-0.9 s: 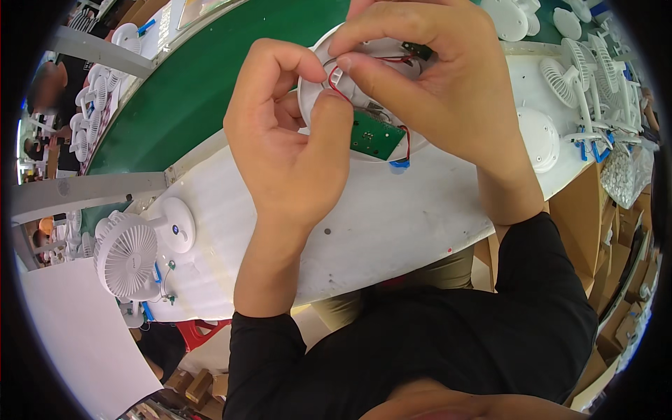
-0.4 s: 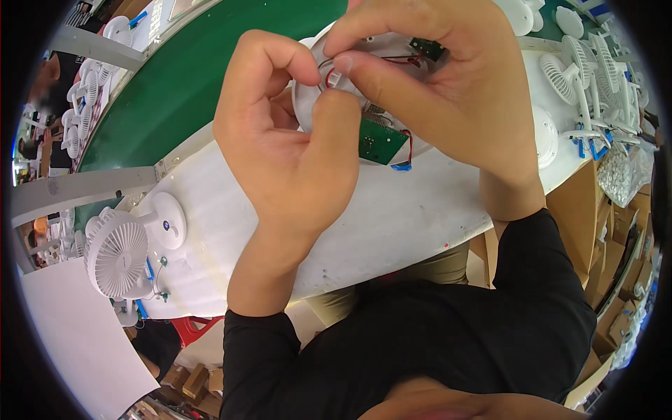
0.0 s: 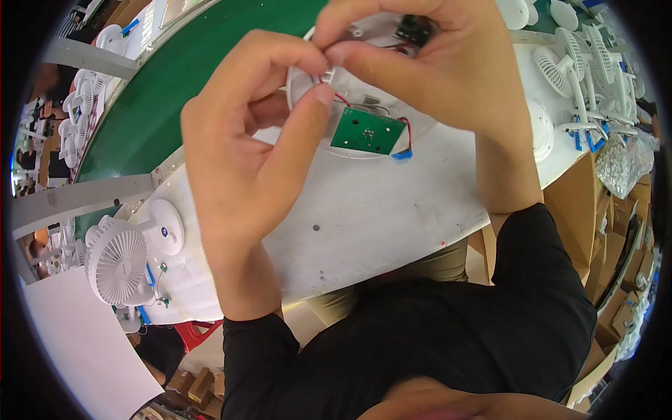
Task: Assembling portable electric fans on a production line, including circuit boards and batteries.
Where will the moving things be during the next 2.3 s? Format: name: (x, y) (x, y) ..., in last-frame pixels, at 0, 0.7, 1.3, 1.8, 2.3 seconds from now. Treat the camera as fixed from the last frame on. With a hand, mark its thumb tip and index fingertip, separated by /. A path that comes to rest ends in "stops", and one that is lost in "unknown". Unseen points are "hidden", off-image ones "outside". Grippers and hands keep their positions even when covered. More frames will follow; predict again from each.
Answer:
white fan with open round base and circuit boards: (359, 88) (225, 28) (283, 30) (278, 37) (257, 43)
blue cylindrical battery: (403, 154) (309, 17) outside (281, 30) (247, 42)
left hand: (317, 97)/(317, 64) (205, 57)/(194, 58) (263, 59)/(245, 52) (257, 60)/(241, 57) (208, 75)/(195, 62)
right hand: (340, 55)/(319, 45) (315, 23)/(315, 29) (334, 15)/outside (311, 25)/(302, 13) (294, 29)/(273, 25)

